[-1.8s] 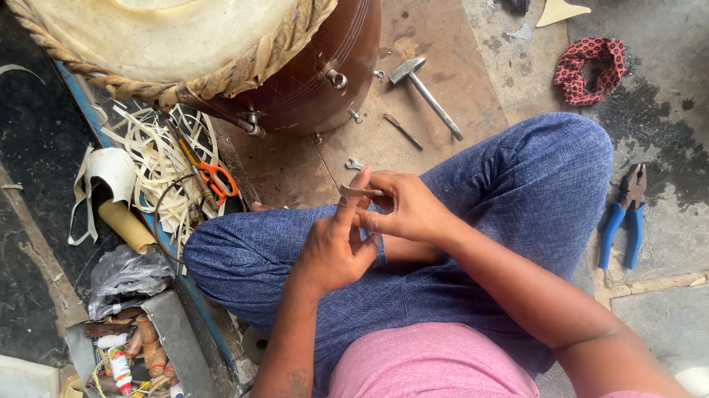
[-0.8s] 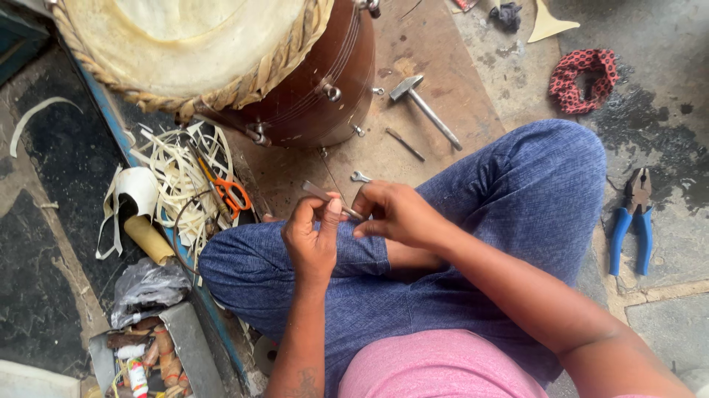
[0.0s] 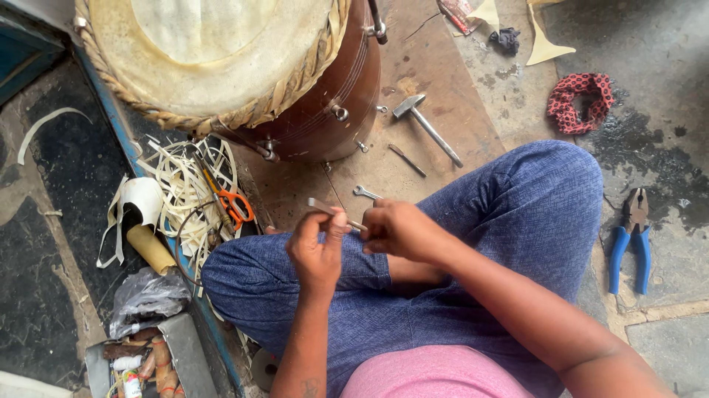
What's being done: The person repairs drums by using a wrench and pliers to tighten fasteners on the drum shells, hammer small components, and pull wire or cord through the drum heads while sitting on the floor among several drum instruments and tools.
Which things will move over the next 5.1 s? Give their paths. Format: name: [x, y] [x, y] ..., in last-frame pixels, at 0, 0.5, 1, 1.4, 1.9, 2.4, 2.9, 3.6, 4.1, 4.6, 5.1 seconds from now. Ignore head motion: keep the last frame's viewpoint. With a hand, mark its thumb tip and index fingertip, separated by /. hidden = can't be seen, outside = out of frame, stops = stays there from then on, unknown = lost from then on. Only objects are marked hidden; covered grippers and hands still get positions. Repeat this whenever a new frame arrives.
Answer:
metal tension hook rod: [336, 216] [353, 200] [348, 63] [333, 83] [315, 85] [317, 76] hidden hidden hidden [331, 57] [345, 80]
left hand: [344, 213]/[340, 212] [355, 208]/[347, 201] [271, 104]/[243, 74] [270, 103]/[248, 75] [268, 104]/[246, 76] [268, 101]/[243, 78] [292, 67]/[269, 51] [282, 62]/[258, 79] [313, 59]/[284, 63] [356, 84]/[327, 81] [359, 75]/[345, 86]
right hand: [366, 249]/[369, 233] [361, 202]/[366, 189] [338, 70]/[351, 60] [336, 78]/[351, 64] [314, 82]/[332, 60] [317, 85]/[326, 73] [335, 78]/[340, 77] [342, 69]/[348, 81] [420, 159]/[414, 154] [390, 172]/[397, 158] [416, 173]/[422, 162]

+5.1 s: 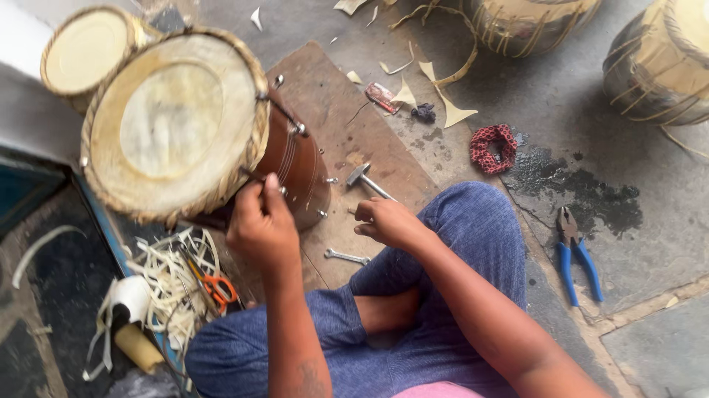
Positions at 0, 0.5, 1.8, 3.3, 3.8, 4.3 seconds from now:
metal tension hook rod: [261, 180] [373, 205] [558, 174] [546, 184] hidden hidden
small steel hammer: [374, 186] [374, 186] [374, 186] [374, 186] [374, 186] [361, 180]
blue-handled pliers: [574, 250] [574, 250] [558, 224] [557, 200] [571, 194] [571, 194]
left hand: [271, 175]/[264, 184] [361, 184]/[361, 190] [565, 169]/[556, 167] [546, 177]/[538, 175] [547, 186]/[537, 188] [549, 188]/[547, 192]
right hand: [358, 231]/[362, 220] [430, 228]/[424, 221] [566, 234]/[581, 228] [545, 208]/[580, 183] [568, 177]/[585, 165] [369, 201]/[369, 192]

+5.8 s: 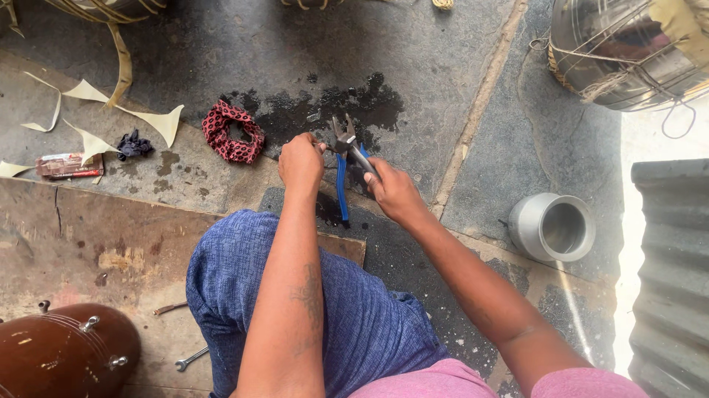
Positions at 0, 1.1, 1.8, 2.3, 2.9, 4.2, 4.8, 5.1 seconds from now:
small steel hammer: [360, 158] [388, 131] [404, 133] [437, 147] stops
right hand: [367, 174]/[367, 160] [390, 158]/[383, 141] [408, 155]/[404, 145] [371, 173]/[377, 145] [354, 165]/[373, 152] [342, 172]/[349, 133] [345, 165]/[351, 133] [345, 162]/[349, 138]

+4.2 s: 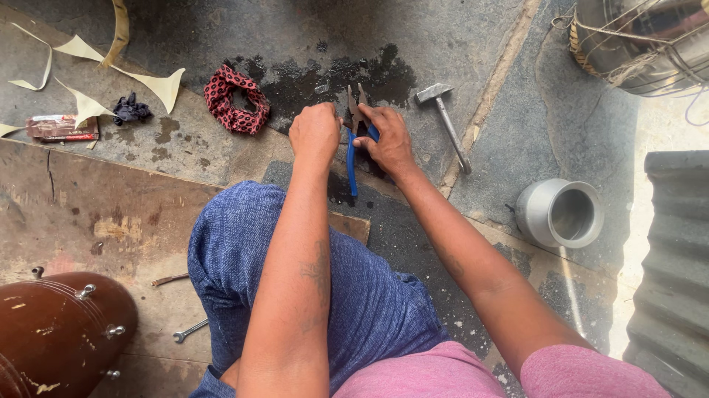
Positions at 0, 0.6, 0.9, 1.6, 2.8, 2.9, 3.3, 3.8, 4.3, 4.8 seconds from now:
metal tension hook rod: [343, 122] [345, 125] [345, 127] [343, 125] [335, 126] [338, 126] [334, 126] stops
left hand: [340, 120]/[332, 120] [336, 124]/[329, 123] [336, 126]/[328, 125] [335, 120]/[326, 119] [324, 124]/[317, 123] [325, 124]/[317, 123] [322, 124]/[314, 125] [311, 126]/[313, 129] [325, 125]/[319, 127] [315, 127]/[314, 124]

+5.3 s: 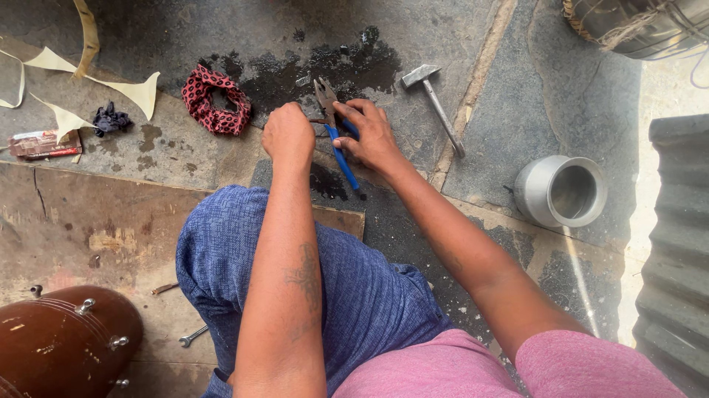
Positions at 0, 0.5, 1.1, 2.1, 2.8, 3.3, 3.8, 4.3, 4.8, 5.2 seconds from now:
metal tension hook rod: [317, 121] hidden hidden hidden [331, 126] [329, 122] [323, 118] [315, 113] [303, 106] [187, 281]
small steel hammer: [436, 107] [434, 96] [445, 109] [416, 121] [416, 121] [416, 121] [386, 134] [372, 136] [423, 156] [397, 207]
blue-handled pliers: [335, 127] [337, 126] [337, 126] [337, 126] [340, 132] [331, 133] [341, 243] stops
left hand: [294, 121]/[299, 117] [293, 109]/[298, 111] [287, 113]/[292, 112] [296, 117]/[301, 115] [298, 114]/[303, 113] [299, 112]/[303, 110] [297, 111]/[303, 111] [305, 108]/[308, 105] [276, 130]/[281, 136] [173, 306]/[196, 298]
right hand: [334, 145]/[336, 102] [426, 117]/[435, 108] [404, 139]/[396, 126] [374, 143]/[382, 119] [359, 142]/[366, 127] [362, 139]/[366, 119] [387, 147]/[393, 138] [376, 142]/[380, 127] [421, 160]/[427, 149] [188, 304]/[170, 258]

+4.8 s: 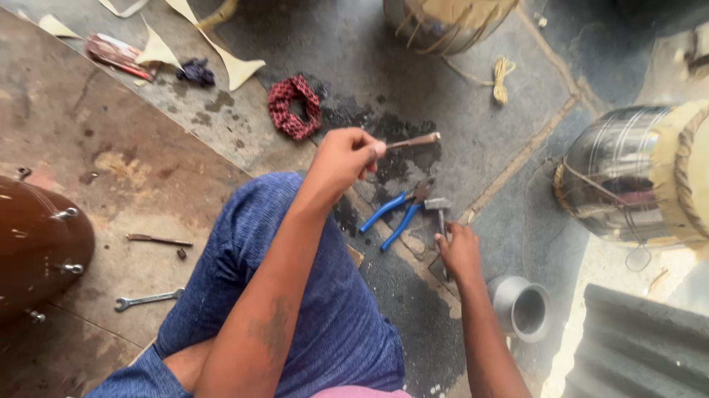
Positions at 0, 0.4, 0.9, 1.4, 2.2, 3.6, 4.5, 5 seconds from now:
metal tension hook rod: [408, 142] [305, 212] outside outside outside outside [458, 199] [451, 216]
small steel hammer: [442, 227] [423, 251] [423, 251] [423, 251] [423, 251] [423, 251] [462, 246] [475, 245]
left hand: [379, 149]/[377, 155] [271, 231]/[283, 235] outside outside outside outside [444, 196]/[441, 199] [441, 206]/[441, 207]
right hand: [438, 230]/[443, 224] [306, 227]/[304, 188] outside outside outside [256, 252]/[251, 238] [455, 251]/[451, 254] [473, 252]/[465, 247]

